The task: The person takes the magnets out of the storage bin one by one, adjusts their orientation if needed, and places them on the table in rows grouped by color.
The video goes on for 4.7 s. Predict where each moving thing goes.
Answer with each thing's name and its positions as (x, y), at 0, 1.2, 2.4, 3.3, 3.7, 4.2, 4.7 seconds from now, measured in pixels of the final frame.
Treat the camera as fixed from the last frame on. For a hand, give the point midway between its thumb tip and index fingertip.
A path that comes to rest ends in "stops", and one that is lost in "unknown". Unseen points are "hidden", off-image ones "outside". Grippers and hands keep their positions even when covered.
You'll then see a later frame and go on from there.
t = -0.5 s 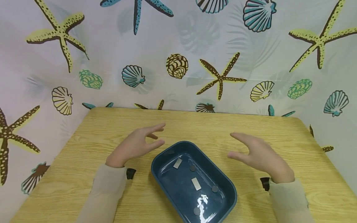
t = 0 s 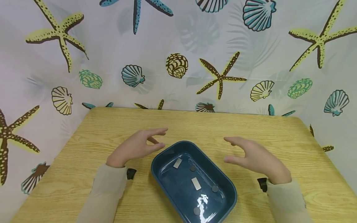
dark blue storage bin: (194, 183) (194, 183) (196, 182) (201, 170) stops
left hand: (158, 134) (160, 141) (161, 146) (162, 143) stops
right hand: (210, 144) (203, 159) (204, 160) (208, 145) (217, 146) (220, 158) (218, 158)

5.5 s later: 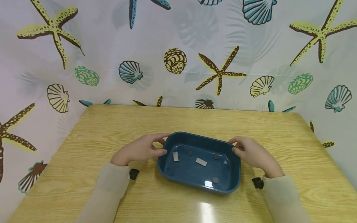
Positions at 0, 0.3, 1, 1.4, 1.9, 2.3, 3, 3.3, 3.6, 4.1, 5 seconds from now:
dark blue storage bin: (200, 162) (199, 159) (198, 157) (199, 156) (199, 155) (198, 153) stops
right hand: (216, 143) (214, 138) (215, 143) (216, 143) (216, 140) (215, 137) (214, 136) (215, 135) (216, 133) (209, 131) (192, 140)

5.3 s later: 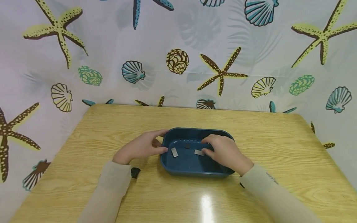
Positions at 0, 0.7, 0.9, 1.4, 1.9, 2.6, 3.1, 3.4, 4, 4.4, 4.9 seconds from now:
silver rectangular magnet: (200, 152) (200, 152) (200, 152) (198, 154) (198, 156) (198, 153) (199, 149) (199, 147) (208, 143) (216, 141) (228, 138)
right hand: (190, 143) (187, 148) (187, 149) (187, 150) (187, 152) (188, 150) (189, 146) (190, 144) (197, 140) (204, 138) (215, 136)

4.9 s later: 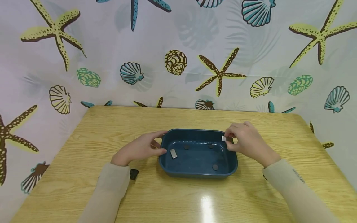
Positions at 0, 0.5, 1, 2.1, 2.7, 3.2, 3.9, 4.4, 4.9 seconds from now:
silver rectangular magnet: (226, 139) (237, 138) (243, 141) (241, 151) stops
right hand: (213, 137) (222, 136) (227, 140) (226, 148) (226, 146) (220, 136) (207, 134) (195, 134) (183, 134)

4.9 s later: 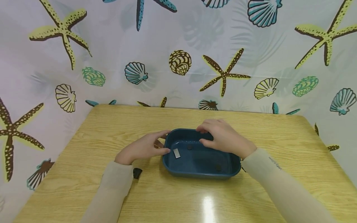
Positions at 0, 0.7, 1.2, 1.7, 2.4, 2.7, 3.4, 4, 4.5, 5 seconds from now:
silver rectangular magnet: (177, 153) (177, 153) (177, 153) (177, 153) (177, 153) (177, 153) (176, 156) (179, 154) (185, 148) (188, 143)
right hand: (187, 134) (176, 135) (173, 138) (172, 143) (168, 150) (167, 150) (166, 151) (170, 150) (176, 145) (179, 140)

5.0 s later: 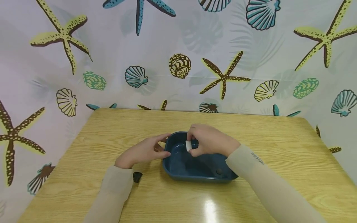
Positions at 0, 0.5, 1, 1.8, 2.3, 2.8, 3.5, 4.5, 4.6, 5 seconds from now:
silver rectangular magnet: (189, 146) (199, 137) (214, 132) (238, 135) (253, 141) (266, 151) (267, 158) stops
right hand: (179, 143) (188, 136) (202, 132) (224, 135) (236, 140) (247, 148) (248, 155) stops

